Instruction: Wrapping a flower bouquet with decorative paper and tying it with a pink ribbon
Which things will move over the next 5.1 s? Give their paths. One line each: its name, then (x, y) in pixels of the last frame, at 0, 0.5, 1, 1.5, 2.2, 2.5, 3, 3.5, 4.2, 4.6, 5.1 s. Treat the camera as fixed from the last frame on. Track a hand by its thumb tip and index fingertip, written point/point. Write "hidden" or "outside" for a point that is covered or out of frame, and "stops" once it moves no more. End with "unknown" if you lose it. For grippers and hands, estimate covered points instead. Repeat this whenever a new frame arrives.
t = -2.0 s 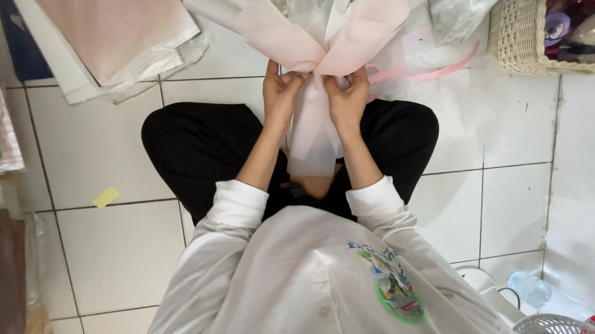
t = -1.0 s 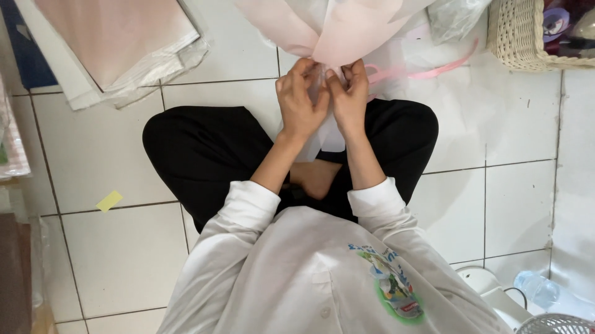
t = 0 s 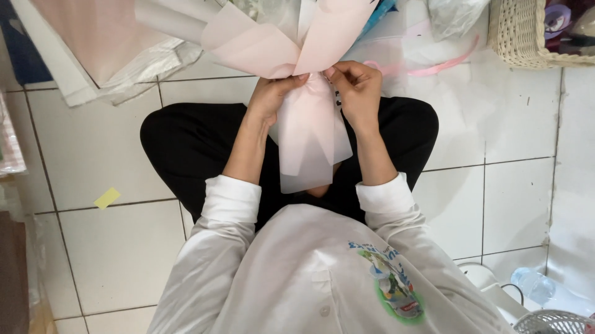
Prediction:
flower bouquet in pink paper: (302, 60) (306, 62) (327, 59) (323, 42) (258, 43) (249, 44) stops
translucent wrapping sheet with striped edge: hidden hidden hidden hidden (369, 60) (376, 65) (319, 93) (314, 86) (315, 80) stops
left hand: (304, 79)/(302, 67) (309, 80)/(306, 67) (301, 82)/(319, 79) (288, 65)/(306, 74) (275, 56)/(272, 47) (272, 63)/(267, 51) (266, 60)/(264, 58) (261, 61)/(266, 55) (266, 62)/(270, 57) stops
right hand: (328, 71)/(326, 68) (330, 68)/(327, 65) (337, 75)/(332, 59) (330, 50)/(329, 46) (378, 55)/(378, 56) (387, 34)/(391, 46) (347, 99)/(346, 90) (361, 63)/(347, 53) (363, 49)/(346, 43) (356, 36)/(343, 29) (343, 51)/(340, 51)

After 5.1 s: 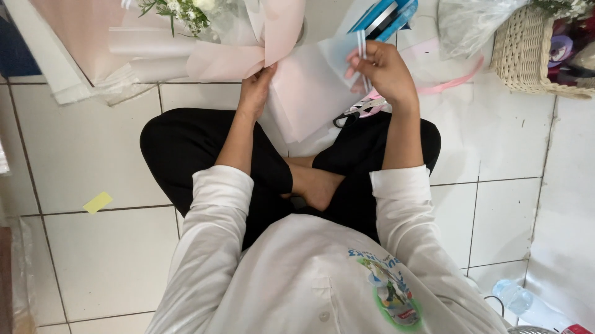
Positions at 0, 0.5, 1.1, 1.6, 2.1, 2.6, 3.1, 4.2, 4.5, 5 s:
flower bouquet in pink paper: (253, 48) (252, 49) (247, 46) (256, 51) (270, 54) (278, 48) (284, 52) (271, 59) (274, 55) (276, 55)
translucent wrapping sheet with striped edge: (318, 85) (322, 77) (315, 86) (313, 101) (315, 110) (308, 107) (314, 115) (310, 130) (308, 123) (306, 120)
left hand: (274, 66)/(272, 60) (273, 66)/(275, 60) (267, 64)/(267, 59) (274, 78)/(276, 67) (274, 78)/(279, 66) (287, 68)/(287, 55) (302, 74)/(299, 59) (291, 83)/(290, 74) (296, 78)/(295, 67) (294, 77)/(294, 65)
right hand: (350, 61)/(347, 60) (359, 47)/(350, 48) (347, 73)/(346, 56) (328, 46)/(325, 47) (308, 58)/(301, 48) (298, 70)/(304, 44) (307, 72)/(316, 41) (313, 75)/(300, 59) (315, 65)/(317, 57) (306, 67)/(306, 68)

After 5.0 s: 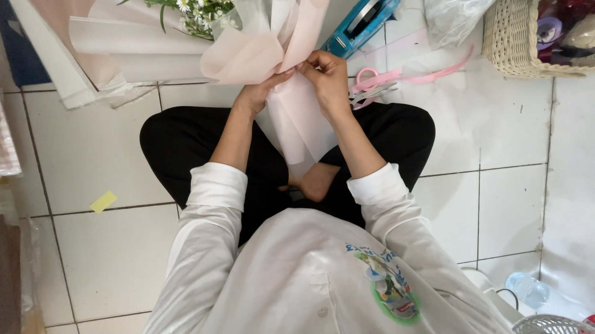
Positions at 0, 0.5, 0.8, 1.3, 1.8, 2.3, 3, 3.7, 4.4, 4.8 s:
flower bouquet in pink paper: (268, 54) (258, 58) (223, 55) (215, 65) (251, 50) (278, 49) (279, 45) (279, 54) (261, 61) (270, 65)
translucent wrapping sheet with striped edge: (301, 117) (299, 117) (278, 111) (278, 112) (295, 108) (305, 120) (309, 120) (313, 122) (305, 123) (320, 132)
strip of clear tape: hidden hidden hidden hidden hidden (316, 64) (310, 67) (335, 46) (336, 48) (347, 44)
left hand: (287, 75)/(288, 63) (277, 69)/(277, 58) (247, 67)/(256, 33) (232, 69)/(236, 61) (274, 64)/(276, 55) (299, 67)/(302, 58) (303, 66)/(303, 57) (298, 78)/(306, 67) (283, 80)/(288, 74) (297, 87)/(309, 78)
right hand: (297, 63)/(297, 64) (291, 66)/(289, 65) (345, 106)/(329, 77) (327, 115)/(321, 106) (356, 44)/(356, 56) (317, 61)/(316, 68) (306, 67)/(309, 80) (359, 27)/(344, 40) (378, 23)/(373, 36) (368, 18)/(363, 24)

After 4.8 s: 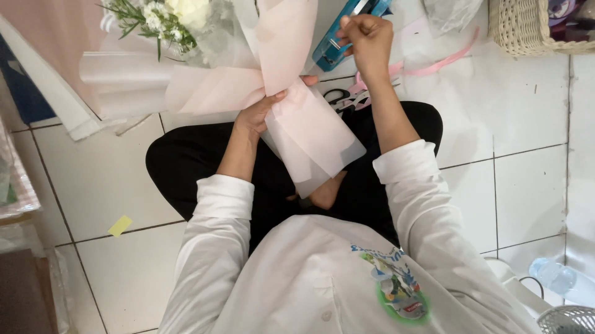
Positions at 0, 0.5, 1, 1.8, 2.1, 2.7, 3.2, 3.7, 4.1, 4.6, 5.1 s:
flower bouquet in pink paper: (256, 76) (269, 77) (277, 67) (291, 62) (300, 60) (296, 59) (295, 56) (302, 54) (305, 51) (295, 57) (292, 63)
translucent wrapping sheet with striped edge: (312, 137) (315, 144) (307, 133) (300, 137) (310, 137) (306, 125) (302, 124) (306, 142) (306, 138) (310, 125) (315, 129)
left hand: (284, 95)/(296, 84) (285, 97)/(294, 85) (291, 85)/(295, 75) (296, 85)/(299, 68) (278, 73)/(283, 62) (288, 74)/(275, 63) (284, 74)/(265, 59) (290, 79)/(255, 63) (305, 89)/(258, 60) (292, 67)/(294, 62) (291, 82)/(291, 66)
right hand: (344, 19)/(341, 26) (309, 62)/(300, 60) (296, 87)/(298, 77) (302, 84)/(302, 61) (311, 78)/(309, 61) (307, 72)/(310, 65) (307, 78)/(317, 63) (302, 78)/(314, 69) (307, 84)/(308, 59) (319, 62)/(315, 63) (317, 69)/(309, 65)

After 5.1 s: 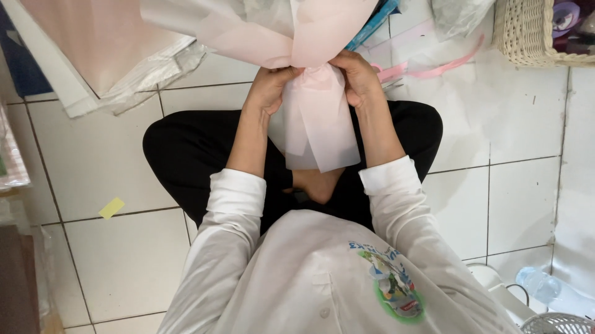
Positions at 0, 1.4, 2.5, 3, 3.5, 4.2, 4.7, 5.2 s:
flower bouquet in pink paper: (302, 51) (242, 45) (253, 53) (254, 55) (249, 45) (259, 24) (256, 26) (259, 43)
translucent wrapping sheet with striped edge: (321, 121) (288, 94) (301, 97) (293, 92) (295, 93) (284, 83) (274, 72) (283, 96)
pink satin ribbon roll: hidden hidden hidden hidden hidden outside outside (253, 42)
left hand: (301, 70)/(300, 55) (262, 58)/(261, 50) (315, 104)/(304, 78) (323, 121)/(323, 95) (260, 59)/(255, 62) (276, 48)/(277, 40) (270, 44)/(280, 33) (234, 28)/(261, 19)
right hand: (328, 58)/(320, 55) (351, 118)/(351, 99) (369, 95)/(367, 84) (382, 84)/(378, 76) (325, 90)/(317, 83) outside outside (259, 59)/(251, 44)

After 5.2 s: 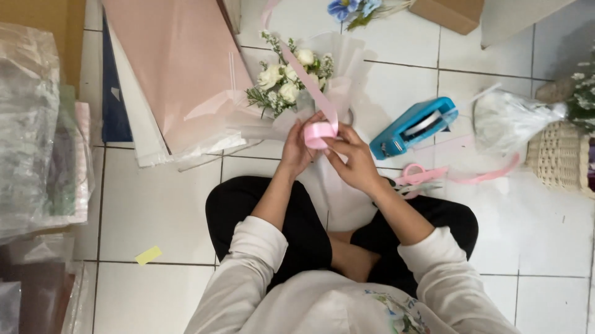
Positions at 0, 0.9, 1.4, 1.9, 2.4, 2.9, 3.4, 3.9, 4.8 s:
flower bouquet in pink paper: (305, 102) (305, 102) (305, 102) (305, 102) (305, 102) (305, 102) (309, 129) (320, 132) (343, 158)
translucent wrapping sheet with striped edge: (342, 195) (342, 195) (342, 195) (342, 195) (342, 195) (342, 195) (344, 182) (342, 181) (351, 201)
pink satin ribbon roll: (319, 135) (327, 181) (367, 168) (334, 192) (345, 185) (331, 183) (353, 111) (410, 167) (366, 153)
left hand: (299, 118)/(322, 111) (319, 175)/(323, 166) (295, 163)/(302, 160) (326, 187)/(332, 191) (313, 179)/(311, 182) (318, 181)/(313, 189) (316, 144)/(316, 141) (321, 142)/(325, 139) (326, 157)/(324, 142)
right hand: (324, 152)/(320, 140) (341, 192)/(345, 174) (432, 177)/(425, 170) (343, 178)/(327, 202) (363, 181)/(359, 171) (343, 181)/(337, 183) (357, 122)/(357, 120) (336, 134)/(336, 126) (388, 152)/(390, 122)

